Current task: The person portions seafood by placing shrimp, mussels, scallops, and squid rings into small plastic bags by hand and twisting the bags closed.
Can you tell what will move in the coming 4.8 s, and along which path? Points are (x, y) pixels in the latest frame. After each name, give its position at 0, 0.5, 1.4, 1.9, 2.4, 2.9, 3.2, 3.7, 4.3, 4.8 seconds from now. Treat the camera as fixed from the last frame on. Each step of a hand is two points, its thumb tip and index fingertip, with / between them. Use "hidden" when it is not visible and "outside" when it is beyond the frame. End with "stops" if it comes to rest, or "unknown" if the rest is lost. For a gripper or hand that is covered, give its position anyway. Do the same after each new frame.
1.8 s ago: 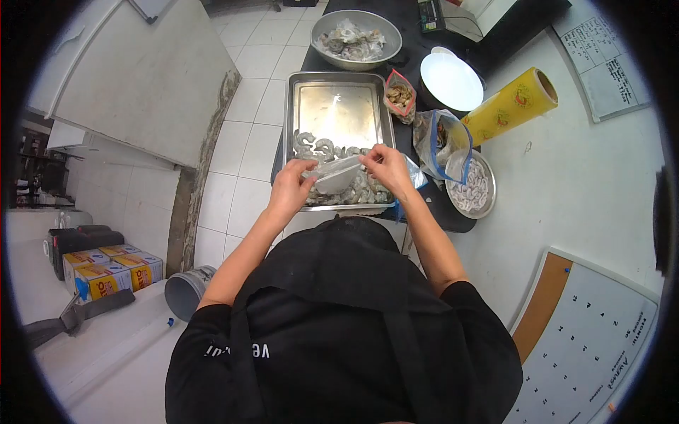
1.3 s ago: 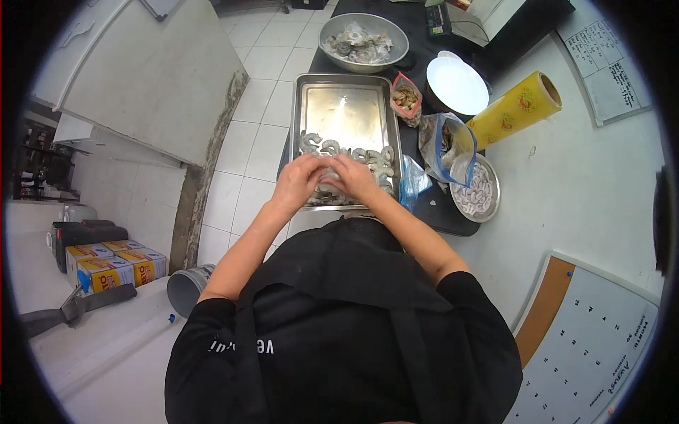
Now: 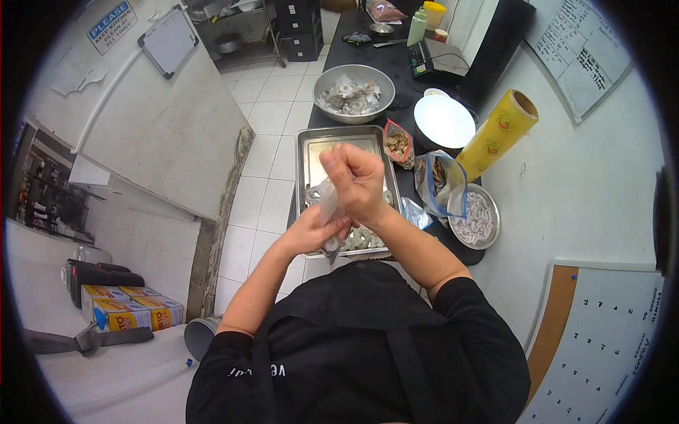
small clear plastic bag of seafood: (332, 217) (324, 241) (350, 193) (331, 234) (331, 237) (334, 234) (334, 223) (336, 228) (332, 217) (327, 218)
left hand: (349, 223)/(352, 222) (341, 218)/(343, 210) (326, 203)/(332, 195) (321, 237)/(322, 233) (327, 230)/(328, 225) (332, 224)/(332, 223) (333, 226)/(332, 226) (337, 228)/(334, 225) (336, 223)/(335, 220) (333, 228)/(329, 220)
right hand: (323, 157)/(341, 178) (316, 231)/(296, 207) (338, 224)/(332, 231) (340, 223)/(333, 222) (333, 219)/(331, 228) (335, 229)/(335, 225) (336, 230)/(337, 227) (341, 227)/(343, 224) (339, 220)/(341, 218) (336, 222)/(339, 220)

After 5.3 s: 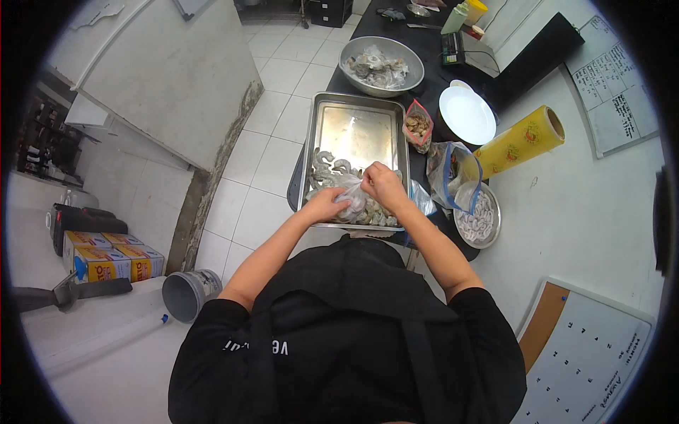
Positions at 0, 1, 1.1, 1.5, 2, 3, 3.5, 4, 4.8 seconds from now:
small clear plastic bag of seafood: (351, 197) (364, 174) (372, 146) (382, 60) hidden hidden hidden hidden hidden
small clear plastic bag: hidden hidden hidden hidden hidden hidden (415, 206) (437, 202) (392, 178)
blue pack of plastic bags: (421, 199) (421, 199) (421, 199) (421, 199) (421, 199) (432, 208) (437, 203) (460, 208) (460, 208)
left hand: (348, 206)/(347, 195) (327, 185)/(324, 187) (326, 187)/(324, 189) (324, 195)/(324, 193) (406, 218)/(411, 217) (407, 224)/(418, 213) (408, 225)/(415, 201) (394, 170)/(404, 173) (374, 161)/(380, 168)
right hand: (365, 181)/(368, 178) (366, 160)/(369, 165) (377, 134)/(380, 139) (427, 74)/(427, 80) (418, 228)/(417, 236) (416, 215)/(419, 217) (424, 208)/(424, 208) (461, 189)/(454, 188) (407, 180)/(407, 181)

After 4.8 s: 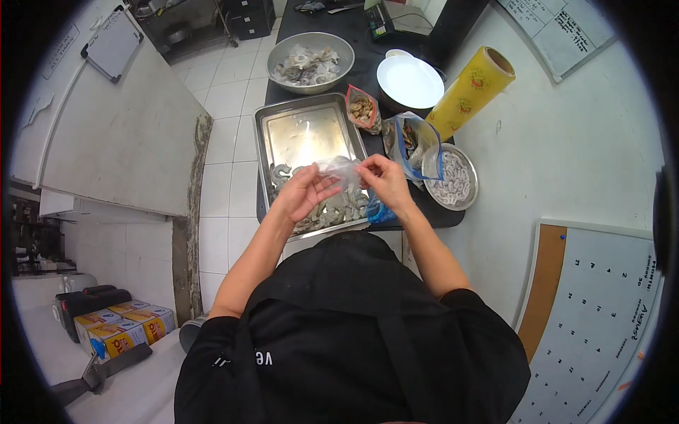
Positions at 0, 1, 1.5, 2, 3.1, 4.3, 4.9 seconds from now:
small clear plastic bag: (342, 175) (323, 184) (336, 186) (338, 186) (346, 206) (336, 209) (335, 208)
left hand: (317, 165)/(326, 170) (299, 176)/(296, 172) (314, 178)/(311, 172) (319, 184)/(320, 172) (327, 199)/(336, 196) (320, 206)/(324, 198) (321, 210)/(323, 198)
right hand: (357, 172)/(359, 172) (343, 185)/(343, 180) (351, 186)/(349, 172) (394, 155)/(391, 153) (406, 144)/(403, 141) (410, 139)/(411, 136) (409, 143)/(415, 142)

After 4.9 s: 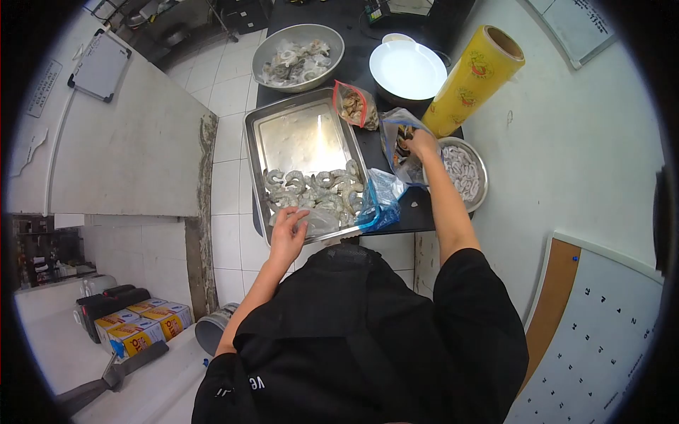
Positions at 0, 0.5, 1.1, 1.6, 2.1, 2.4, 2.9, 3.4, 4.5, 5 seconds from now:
small clear plastic bag: (319, 222) (330, 219) (320, 230) (325, 227) (326, 226) (327, 229) (317, 219) (316, 211) (291, 220) (295, 215)
handful of mussels: hidden hidden hidden hidden hidden (403, 146) (400, 140) (328, 209) hidden hidden
left hand: (305, 225)/(307, 213) (314, 223)/(318, 211) (304, 230)/(307, 219) (310, 225)/(312, 215) (312, 224)/(314, 215) (313, 226)/(315, 219) (303, 226)/(301, 208) (312, 221)/(303, 192) (294, 232)/(279, 208) (297, 228)/(282, 205)
right hand: (407, 141)/(415, 138) (409, 148)/(415, 144) (409, 137)/(410, 133) (397, 156)/(400, 153) (399, 153)/(402, 149) (402, 134)/(405, 132) (396, 134)/(399, 132) (329, 198)/(323, 194) (344, 103)/(344, 101) (341, 120)/(344, 114)

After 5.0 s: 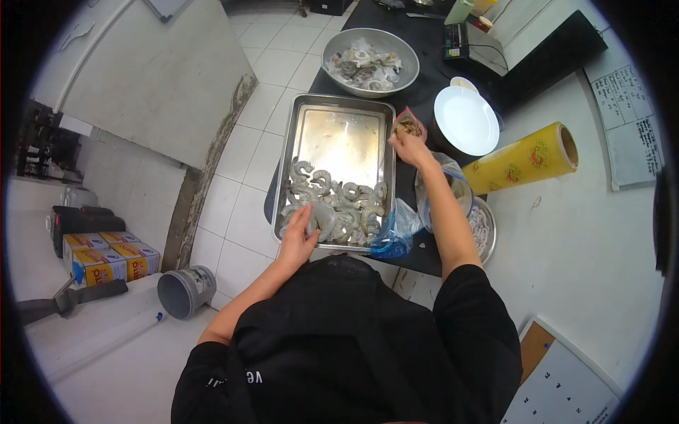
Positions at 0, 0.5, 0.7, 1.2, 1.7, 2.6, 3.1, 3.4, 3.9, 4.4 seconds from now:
handful of scallops: hidden hidden hidden (402, 140) (404, 137) (404, 139) (405, 138) (406, 142) (412, 141) (389, 176)
right hand: (393, 144)/(397, 138) (412, 151)/(412, 149) (401, 143)/(402, 143) (408, 143)/(409, 142) (404, 140)/(405, 142) (401, 132)/(398, 137) (405, 141)/(408, 141) (408, 132)/(405, 131) (416, 130)/(409, 130) (401, 161)/(381, 161)

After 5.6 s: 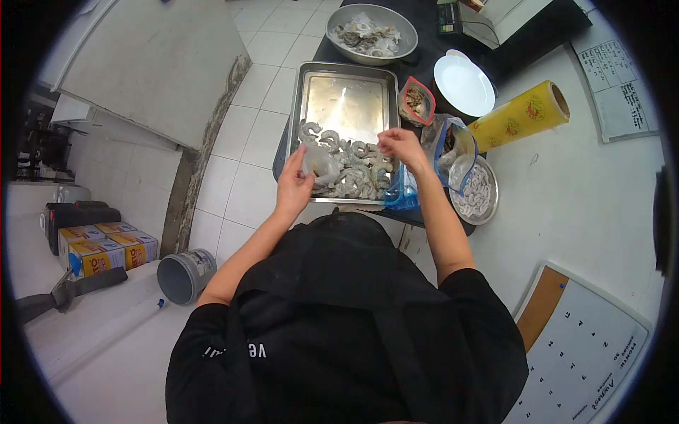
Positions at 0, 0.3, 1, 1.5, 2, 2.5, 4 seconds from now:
small clear plastic bag: (320, 165) (309, 159) (305, 172) (307, 171) (303, 168) (313, 166) (332, 178)
handful of scallops: (327, 151) (308, 160) (304, 175) (307, 173) (298, 170) (309, 169) hidden
handful of raw shrimp: hidden (366, 158) (329, 132) (324, 142) (344, 142) (350, 166) (332, 173)
left hand: (311, 177)/(304, 145) (298, 168)/(287, 138) (295, 185)/(284, 155) (298, 183)/(288, 153) (296, 179)/(286, 151) (304, 177)/(295, 147) (318, 180)/(329, 156)
right hand: (381, 137)/(378, 139) (365, 162)/(365, 160) (329, 135)/(328, 133) (322, 143)/(322, 140) (340, 147)/(340, 148) (355, 181)/(352, 170) (336, 184)/(323, 176)

